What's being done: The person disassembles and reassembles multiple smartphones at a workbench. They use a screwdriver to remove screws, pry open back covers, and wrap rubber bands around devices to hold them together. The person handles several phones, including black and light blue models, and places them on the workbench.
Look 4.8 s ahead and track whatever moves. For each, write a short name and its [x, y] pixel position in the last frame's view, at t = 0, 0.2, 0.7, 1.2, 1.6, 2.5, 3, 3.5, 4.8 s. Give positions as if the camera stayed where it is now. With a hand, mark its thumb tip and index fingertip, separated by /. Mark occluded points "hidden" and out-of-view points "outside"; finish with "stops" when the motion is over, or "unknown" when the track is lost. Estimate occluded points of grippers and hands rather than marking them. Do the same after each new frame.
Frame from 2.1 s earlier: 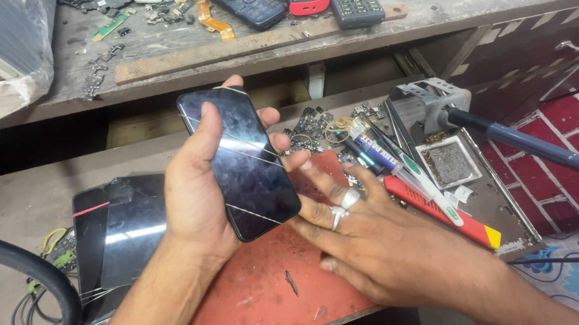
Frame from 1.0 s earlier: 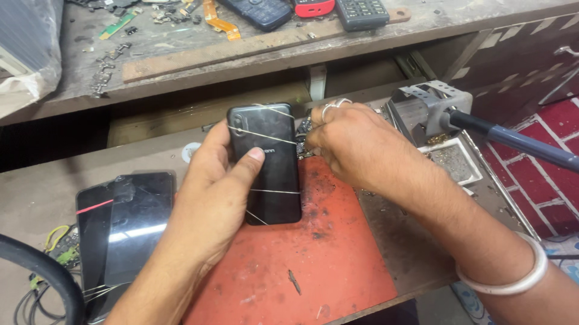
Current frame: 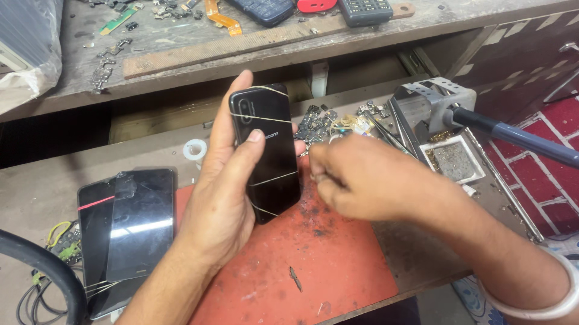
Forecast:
black Karbonn smartphone: [269, 153] [268, 157] [269, 161] [307, 157] [312, 157] [254, 149] [259, 165] [259, 155] [282, 150]
tan rubber band: hidden hidden [316, 117] [324, 127] [333, 123] [286, 144] [286, 149] [288, 139] [278, 145]
left hand: [260, 134]/[242, 75] [251, 129]/[239, 75] [253, 135]/[255, 80] [316, 187]/[286, 94] [316, 192]/[305, 106] [254, 140]/[240, 82] [264, 134]/[231, 83] [261, 132]/[249, 111] [295, 160]/[275, 88]
right hand: [327, 180]/[324, 172] [336, 192]/[335, 191] [342, 147]/[318, 118] [339, 130]/[312, 110] [339, 131]/[327, 133] [317, 235]/[328, 233] [305, 269]/[309, 223] [303, 276]/[294, 225] [297, 236]/[315, 193]

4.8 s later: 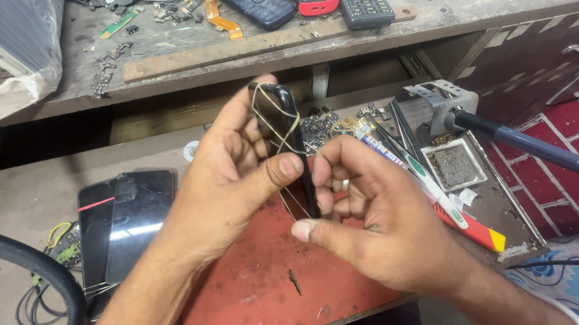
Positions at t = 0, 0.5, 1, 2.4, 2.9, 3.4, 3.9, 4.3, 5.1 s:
black Karbonn smartphone: [285, 149] [265, 139] [241, 127] [276, 136] [238, 115] [233, 120] [229, 109] [232, 112] [246, 121]
tan rubber band: [280, 144] [284, 121] [289, 147] [307, 119] [285, 133] [278, 139] [274, 134] [268, 134] [263, 133]
left hand: [298, 159]/[277, 87] [272, 132]/[241, 95] [266, 117]/[211, 92] [271, 129]/[248, 93] [247, 99]/[201, 94] [242, 93]/[189, 94] [226, 78]/[178, 83] [216, 75]/[183, 66] [208, 72]/[219, 67]
right hand: [299, 235]/[317, 193] [337, 205]/[352, 99] [288, 267]/[281, 247] [390, 93]/[396, 117] [332, 221]/[330, 140] [298, 266]/[283, 200] [268, 281]/[238, 246] [256, 304]/[229, 259] [329, 266]/[340, 161]

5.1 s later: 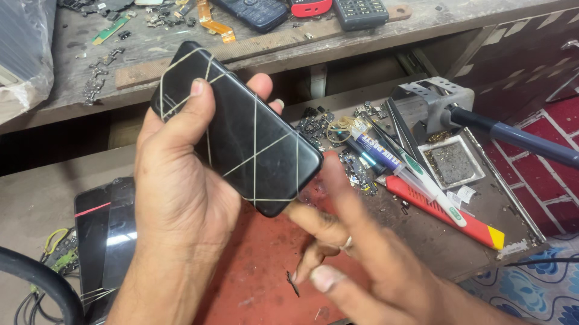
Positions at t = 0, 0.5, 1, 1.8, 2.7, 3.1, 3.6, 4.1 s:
black Karbonn smartphone: [236, 128] [266, 135] [279, 149] [266, 140] [280, 142] [282, 143] [281, 145] [269, 151]
tan rubber band: [254, 140] [292, 156] [294, 165] [275, 144] [280, 143] [282, 144] [281, 145] [269, 151]
left hand: [196, 80]/[207, 75] [255, 98]/[233, 76] [295, 150]/[263, 99] [246, 145]/[236, 107] [233, 162]/[236, 143] [228, 161]/[234, 139] [233, 164]/[226, 135] [224, 158]/[214, 126]
right hand: [324, 274]/[333, 166] [349, 196]/[326, 168] [327, 196]/[321, 189] [324, 175]/[331, 135] [346, 122]/[335, 114] [353, 126]/[341, 116] [345, 133]/[335, 118] [325, 157]/[315, 141]

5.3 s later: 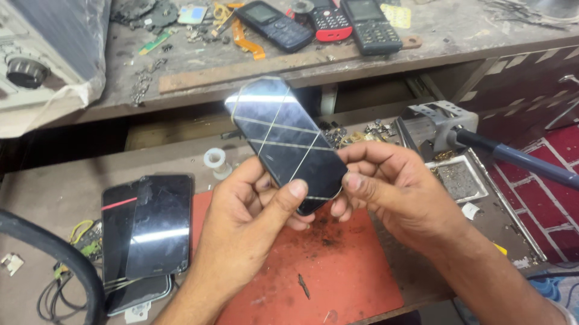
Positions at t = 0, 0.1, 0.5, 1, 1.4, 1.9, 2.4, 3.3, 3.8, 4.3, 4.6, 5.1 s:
black Karbonn smartphone: [286, 144] [284, 138] [262, 64] [222, 25] [193, 13] [185, 31] [194, 47] stops
tan rubber band: [286, 144] [284, 138] [262, 64] [222, 25] [193, 13] [185, 31] [194, 47] stops
dark Mi smartphone: [160, 226] [160, 226] [160, 226] [160, 226] [160, 226] [160, 226] [157, 199] [194, 191] [275, 181] [293, 173] [305, 182] [323, 183]
dark blue phone back cover: hidden hidden hidden hidden hidden hidden hidden hidden [278, 176] [295, 172] [307, 181] [328, 180]
left hand: [298, 184]/[303, 161] [293, 181]/[298, 160] [225, 158]/[232, 127] [132, 123]/[102, 82] [178, 47]/[155, 28] [169, 65]/[145, 41] [175, 208]/[119, 173] [169, 153]/[155, 144] [286, 174]/[248, 127] [278, 163]/[266, 142] [282, 179]/[277, 134] [310, 198]/[307, 167]
right hand: [350, 176]/[330, 163] [349, 171]/[329, 157] [312, 109]/[296, 99] [244, 39]/[243, 39] [211, 30]/[212, 36] [210, 46]/[225, 37] [196, 145]/[199, 122] [224, 198]/[210, 178] [299, 211]/[298, 180] [335, 212]/[329, 180] [360, 194]/[353, 187] [348, 191]/[359, 161]

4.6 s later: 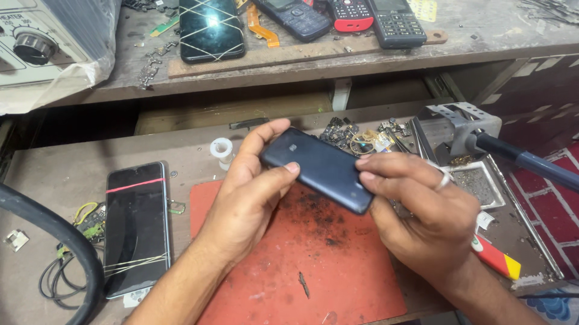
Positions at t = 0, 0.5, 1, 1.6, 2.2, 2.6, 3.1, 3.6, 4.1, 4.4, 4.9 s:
dark Mi smartphone: [317, 171] [335, 173] [297, 155] [297, 167] [295, 173] [294, 182] [294, 181] [282, 174] [285, 175] [298, 176] [300, 180]
dark blue phone back cover: [318, 171] [341, 170] [303, 152] [303, 163] [300, 170] [301, 176] [302, 173] [289, 164] [292, 164] [326, 136] [369, 111]
orange phone battery: hidden hidden hidden hidden hidden [321, 213] [311, 194] [295, 180] [296, 180] [309, 191] [302, 203]
left hand: [294, 167]/[290, 121] [321, 187]/[320, 155] [308, 178]/[239, 110] [324, 197]/[270, 103] [315, 205]/[277, 116] [316, 210]/[276, 122] [323, 208]/[275, 120] [299, 187]/[265, 119] [301, 188]/[264, 117] [301, 193]/[290, 115] [296, 195]/[296, 118]
right hand: [373, 186]/[366, 178] [361, 181]/[375, 151] [333, 204]/[344, 181] [351, 212]/[340, 209] [340, 231]/[338, 221] [338, 232]/[336, 214] [339, 224]/[352, 216] [343, 225]/[318, 176] [350, 210]/[327, 168] [379, 172]/[370, 127] [413, 129]/[426, 77]

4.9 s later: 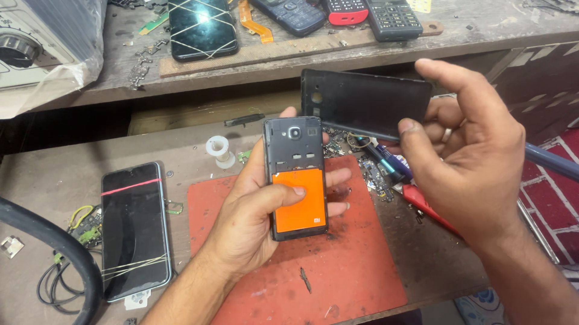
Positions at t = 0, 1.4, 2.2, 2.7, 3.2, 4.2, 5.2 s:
dark Mi smartphone: [297, 178] [292, 174] [285, 172] [269, 173] [272, 174] [274, 178] [281, 179]
dark blue phone back cover: [365, 106] [355, 131] [358, 122] [335, 168] [327, 172] stops
orange phone battery: [299, 200] [300, 193] [295, 189] [274, 191] [277, 193] [277, 198] [360, 155]
left hand: [292, 193]/[291, 114] [261, 152]/[276, 107] [255, 150]/[264, 103] [232, 147]/[254, 104] [237, 148]/[257, 104] [249, 153]/[269, 115] [243, 148]/[268, 107]
right hand: [410, 123]/[422, 70] [391, 150]/[396, 134] [389, 136]/[382, 98] [349, 170]/[344, 142] [320, 190]/[330, 148] [290, 233]/[286, 204] [373, 137]/[357, 117]

